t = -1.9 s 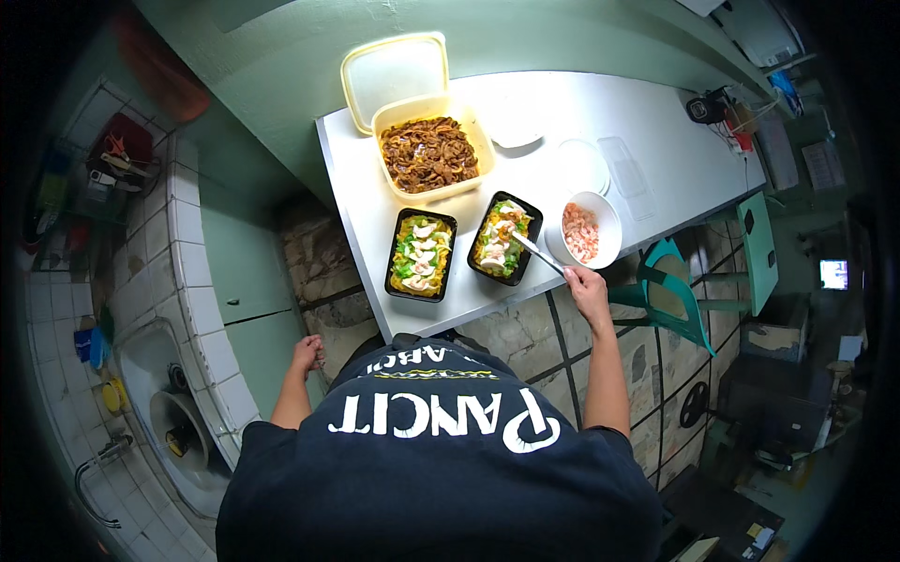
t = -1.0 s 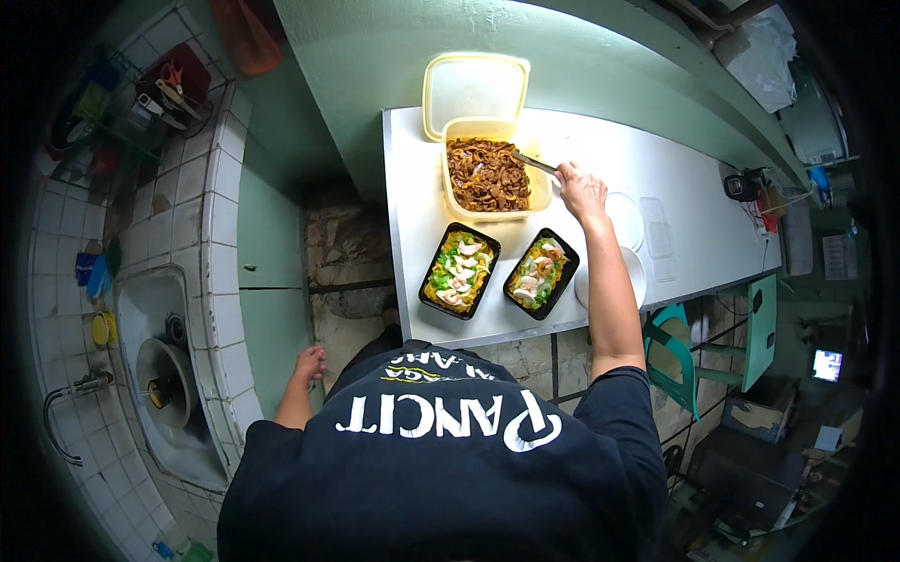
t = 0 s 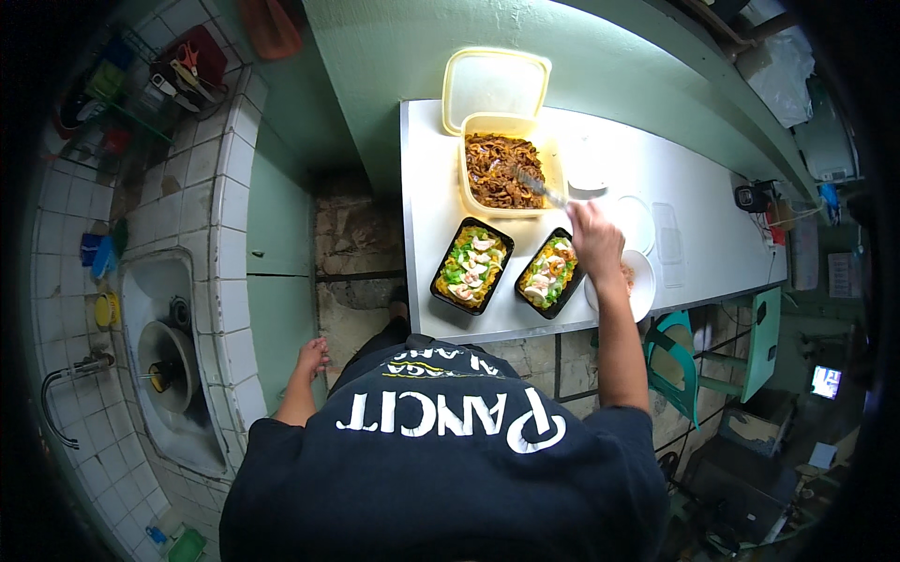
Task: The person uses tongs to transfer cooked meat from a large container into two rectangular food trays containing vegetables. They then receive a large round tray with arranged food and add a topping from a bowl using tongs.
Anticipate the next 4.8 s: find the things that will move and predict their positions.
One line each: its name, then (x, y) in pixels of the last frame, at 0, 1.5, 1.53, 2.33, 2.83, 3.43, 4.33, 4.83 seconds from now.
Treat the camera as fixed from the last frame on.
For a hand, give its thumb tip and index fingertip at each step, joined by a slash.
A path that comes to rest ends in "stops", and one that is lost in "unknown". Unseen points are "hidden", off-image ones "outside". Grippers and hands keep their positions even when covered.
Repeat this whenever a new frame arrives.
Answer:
metal tongs: (546, 192) (554, 201) (556, 200) (531, 257) (500, 155) (542, 170) (585, 275) (512, 146)
right hand: (571, 212)/(574, 209) (580, 210)/(577, 204) (581, 209)/(580, 203) (557, 271)/(558, 258) (517, 159)/(524, 165) (567, 190)/(568, 189) (601, 308)/(599, 302) (533, 156)/(535, 156)

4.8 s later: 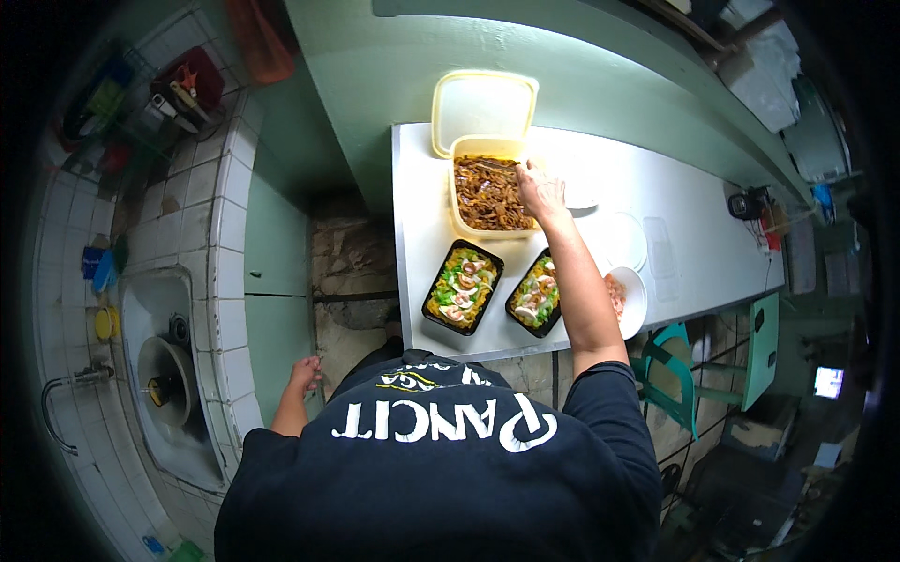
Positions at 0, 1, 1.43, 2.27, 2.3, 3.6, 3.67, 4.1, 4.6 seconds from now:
metal tongs: (501, 167) (495, 286) (523, 194) (512, 179) (517, 179) (510, 188) (519, 187) (504, 196) (516, 198)
right hand: (521, 176)/(524, 176) (528, 288)/(527, 281) (545, 207)/(548, 211) (531, 183)/(536, 187) (533, 183)/(538, 186) (523, 189)/(531, 195) (528, 188)/(537, 192) (520, 196)/(526, 204) (531, 197)/(536, 205)

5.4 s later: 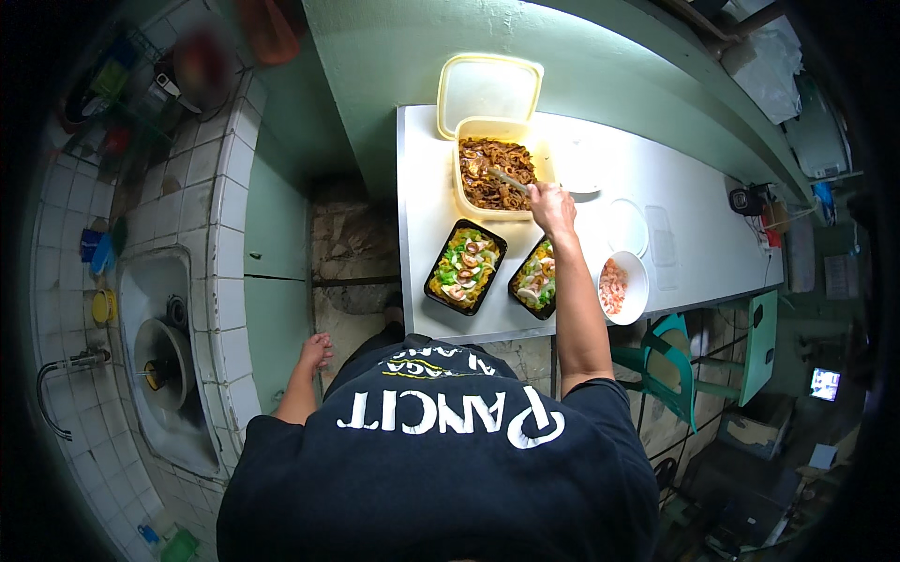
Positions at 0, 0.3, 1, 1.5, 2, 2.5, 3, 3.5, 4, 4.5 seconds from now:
metal tongs: (513, 183) (535, 180) (533, 291) (504, 293) (497, 323) (495, 323) (425, 218) (540, 202) (541, 204) (552, 191)
left hand: (327, 337)/(329, 336) (326, 341)/(328, 339) (327, 331)/(330, 330) (315, 281)/(318, 280) (307, 287)/(310, 287) (313, 274)/(316, 273) (309, 276)/(312, 276) (299, 287)/(302, 287) (308, 277)/(311, 278) (303, 284)/(306, 284)
right hand: (530, 185)/(535, 193) (550, 189)/(555, 194) (563, 296)/(561, 294) (536, 304)/(538, 302) (517, 348)/(522, 340) (516, 350)/(520, 344) (450, 250)/(458, 241) (562, 209)/(568, 211) (562, 212)/(567, 214) (572, 200)/(577, 207)

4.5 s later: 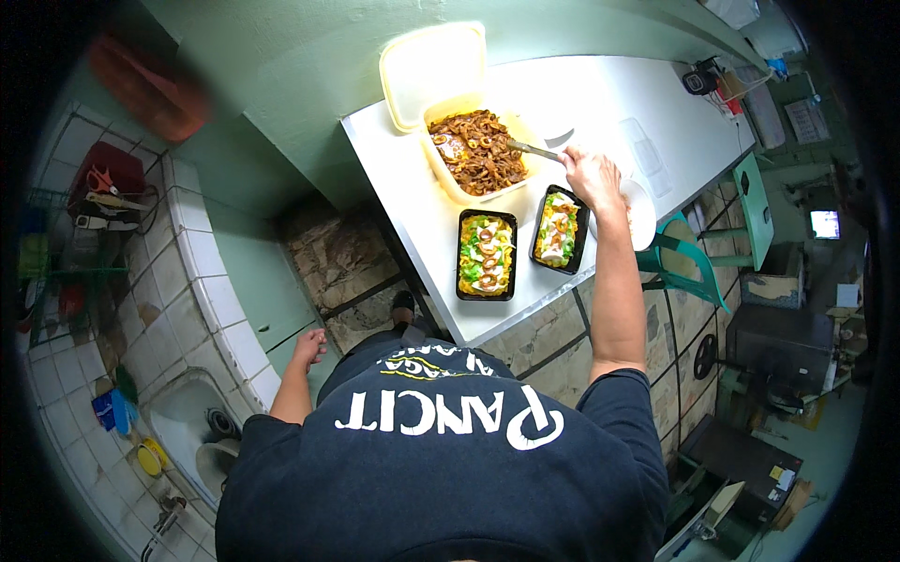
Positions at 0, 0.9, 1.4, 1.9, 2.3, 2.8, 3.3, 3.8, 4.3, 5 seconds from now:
metal tongs: (540, 152) (574, 166) (590, 274) (596, 268) (559, 178) (507, 156) (520, 157) (539, 149) (518, 141) (532, 128)
left hand: (322, 333)/(324, 330) (320, 335)/(322, 332) (327, 306)/(330, 302) (322, 323)/(324, 321) (327, 314)/(329, 312) (317, 341)/(319, 339) (323, 323)/(325, 320) (322, 338)/(323, 335) (321, 329)/(323, 325) (316, 341)/(318, 338)
right hand: (564, 155)/(569, 158) (606, 194)/(603, 193) (613, 287)/(608, 299) (619, 284)/(618, 287) (589, 200)/(587, 194) (528, 163)/(531, 156) (540, 162)/(543, 163) (562, 150)/(566, 150) (537, 145)/(544, 146) (548, 135)/(555, 137)

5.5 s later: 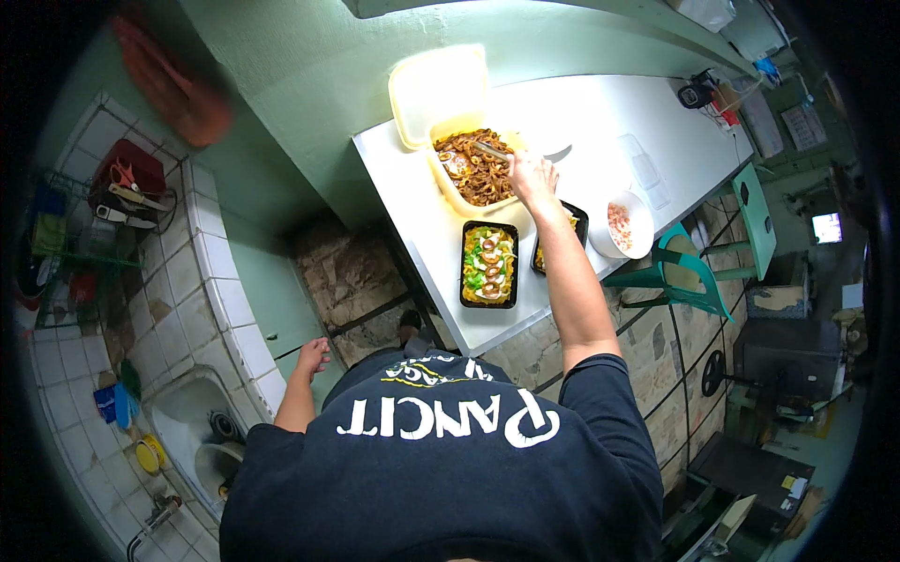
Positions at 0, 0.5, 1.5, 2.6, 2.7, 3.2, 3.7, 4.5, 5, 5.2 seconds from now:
metal tongs: (496, 153) (495, 147) (523, 151) (506, 149) (510, 149) (591, 182) (599, 217) (616, 201) (545, 269) (526, 260)
left hand: (325, 343)/(327, 339) (322, 354)/(324, 351) (321, 356)/(323, 353) (327, 352)/(329, 350) (328, 336)/(331, 333) (327, 355)/(329, 354) (375, 357)/(375, 353) (358, 273)/(354, 288) (431, 65)/(421, 46) (433, 69)/(423, 51)
right hand: (509, 158)/(516, 160) (512, 151)/(519, 151) (534, 158)/(538, 159) (523, 151)/(529, 157) (512, 152)/(518, 158) (620, 187)/(619, 185) (623, 213)/(621, 210) (646, 215)/(641, 206) (575, 284)/(573, 277) (551, 279)/(552, 272)

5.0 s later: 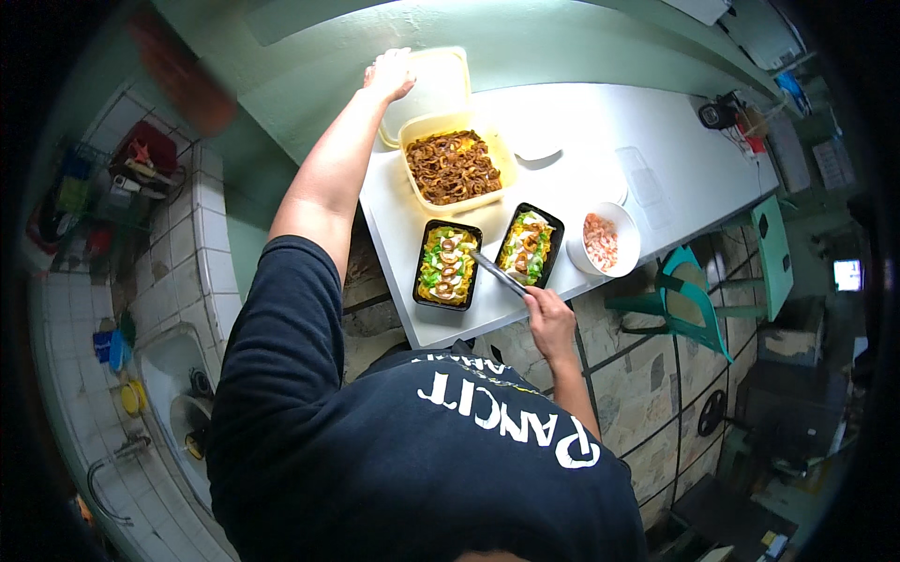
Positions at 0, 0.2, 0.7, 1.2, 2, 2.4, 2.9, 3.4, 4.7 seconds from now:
metal tongs: (502, 275) (482, 264) (481, 255) (493, 178) (484, 226) (491, 256) (575, 242) (652, 189) (542, 150)
yellow-rimmed plastic lid: (426, 94) (427, 94) (427, 93) (427, 95) (429, 95) (424, 95) (441, 113) (456, 162) (452, 156)
left hand: (411, 67)/(405, 49) (416, 70)/(409, 53) (416, 67)/(411, 55) (416, 71)/(412, 61) (420, 76)/(412, 58) (410, 71)/(407, 63) (447, 135)/(452, 123) (451, 205)/(456, 196) (538, 149)/(539, 119)
right hand: (531, 295)/(533, 287) (505, 286)/(509, 279) (505, 273)/(509, 268) (511, 182)/(519, 190) (519, 237)/(521, 231) (523, 272)/(524, 261) (597, 278)/(602, 269) (668, 226)/(669, 219) (558, 161)/(557, 147)

